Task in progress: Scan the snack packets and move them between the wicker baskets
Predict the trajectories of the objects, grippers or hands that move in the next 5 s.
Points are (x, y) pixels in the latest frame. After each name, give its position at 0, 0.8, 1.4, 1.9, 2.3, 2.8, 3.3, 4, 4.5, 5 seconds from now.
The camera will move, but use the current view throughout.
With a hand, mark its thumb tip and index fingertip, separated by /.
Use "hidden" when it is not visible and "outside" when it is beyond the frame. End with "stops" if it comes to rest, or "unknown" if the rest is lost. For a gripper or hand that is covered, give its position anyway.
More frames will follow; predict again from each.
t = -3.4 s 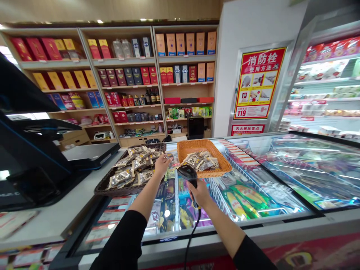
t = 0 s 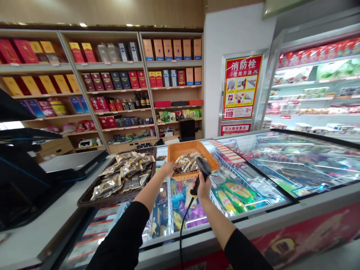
black barcode scanner: (201, 173) (180, 185) (181, 186) (183, 184) (186, 180) (179, 183) (179, 183) (207, 171) (191, 177) (181, 183)
small snack packet: hidden hidden (143, 172) (140, 167) (162, 165) (155, 162) (153, 161) (189, 159) hidden hidden
left hand: (173, 172)/(182, 168) (149, 185)/(141, 180) (151, 177)/(147, 170) (146, 168)/(144, 165) (165, 167)/(163, 165) (159, 162)/(155, 161) (159, 162)/(155, 161) (190, 164)/(195, 162) (154, 163)/(158, 159) (138, 172)/(137, 171)
right hand: (200, 171)/(198, 173) (178, 181)/(178, 186) (179, 182)/(179, 187) (181, 181)/(181, 186) (183, 181)/(183, 188) (175, 186)/(177, 191) (175, 186)/(178, 192) (207, 169)/(204, 171) (189, 174)/(189, 179) (181, 181)/(180, 186)

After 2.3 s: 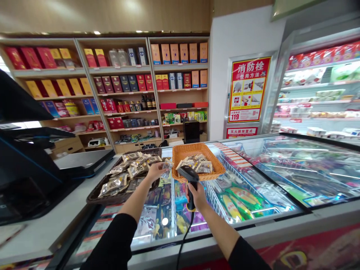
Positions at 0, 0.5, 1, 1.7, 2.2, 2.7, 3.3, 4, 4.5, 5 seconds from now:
black barcode scanner: (191, 182) (183, 185) (184, 185) (212, 174) (195, 179) (186, 185) (188, 183) (181, 184) (194, 180) (190, 182)
small snack packet: (166, 166) (160, 162) (159, 162) (193, 161) hidden hidden hidden hidden hidden hidden
small snack packet: hidden hidden hidden hidden hidden (142, 170) (159, 163) (160, 162) (170, 162) (187, 161)
left hand: (170, 168)/(167, 166) (165, 163)/(161, 162) (164, 163)/(160, 162) (194, 166)/(200, 164) (159, 163)/(163, 160) (144, 171)/(142, 171) (164, 162)/(162, 162) (162, 162)/(158, 164) (171, 163)/(168, 163) (188, 165)/(185, 162)
right hand: (187, 183)/(188, 190) (180, 187)/(182, 192) (180, 187)/(182, 193) (212, 172)/(209, 174) (194, 176)/(193, 181) (185, 182)/(185, 188) (185, 184)/(186, 192) (178, 190)/(179, 190) (192, 180)/(192, 185) unknown

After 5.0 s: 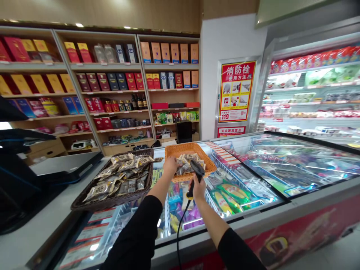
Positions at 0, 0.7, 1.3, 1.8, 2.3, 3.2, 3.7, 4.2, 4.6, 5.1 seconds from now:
black barcode scanner: (182, 181) (176, 184) (179, 182) (178, 182) (179, 182) (178, 182) (178, 182) (175, 183) (171, 184) (196, 173)
small snack packet: hidden (130, 163) (153, 162) (160, 164) (156, 164) (148, 163) (144, 163) (154, 164) (153, 166) (175, 166)
left hand: (181, 166)/(177, 162) (127, 173)/(132, 167) (151, 161)/(148, 163) (160, 172)/(160, 168) unknown

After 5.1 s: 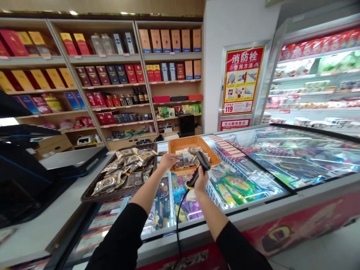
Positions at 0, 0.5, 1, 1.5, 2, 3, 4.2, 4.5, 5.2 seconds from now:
black barcode scanner: (200, 167) (188, 173) (177, 180) (175, 179) (180, 178) (180, 178) (193, 169) (203, 168) hidden
small snack packet: (178, 160) (186, 153) hidden hidden hidden hidden hidden hidden hidden
small snack packet: hidden hidden (148, 156) (150, 151) (151, 155) hidden (168, 153) (182, 159) hidden
left hand: (178, 160)/(178, 159) (182, 154)/(181, 153) (142, 164)/(143, 154) (148, 157)/(149, 155) (151, 159)/(149, 154) unknown

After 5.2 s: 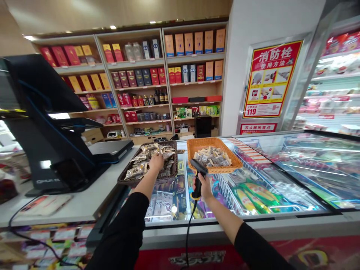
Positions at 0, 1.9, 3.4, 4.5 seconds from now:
black barcode scanner: hidden (221, 167) (200, 172) (197, 174)

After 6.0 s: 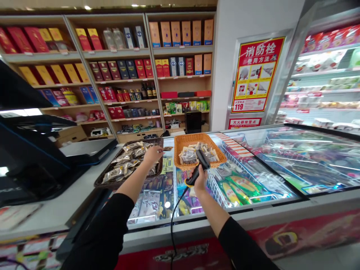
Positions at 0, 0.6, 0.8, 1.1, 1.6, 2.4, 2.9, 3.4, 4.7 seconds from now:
black barcode scanner: (200, 164) (181, 174) (183, 174) (179, 175) (177, 175) (204, 165) (191, 167) hidden (176, 173)
small snack packet: hidden (155, 155) (156, 156) (152, 153) (153, 152) (186, 155) hidden hidden hidden
small snack packet: hidden hidden hidden hidden hidden hidden hidden (146, 151) (155, 153)
left hand: (165, 154)/(164, 151) (157, 159)/(154, 159) (155, 158)/(153, 160) (154, 156)/(149, 157) (155, 158)/(149, 157) (181, 156)/(181, 156) (159, 152)/(160, 150) (151, 158)/(154, 158) (155, 154)/(151, 155)
right hand: (197, 165)/(195, 167) (181, 171)/(180, 174) (181, 173)/(180, 175) (177, 176)/(177, 178) (174, 178)/(175, 182) (204, 164)/(202, 168) (191, 166)/(189, 169) unknown

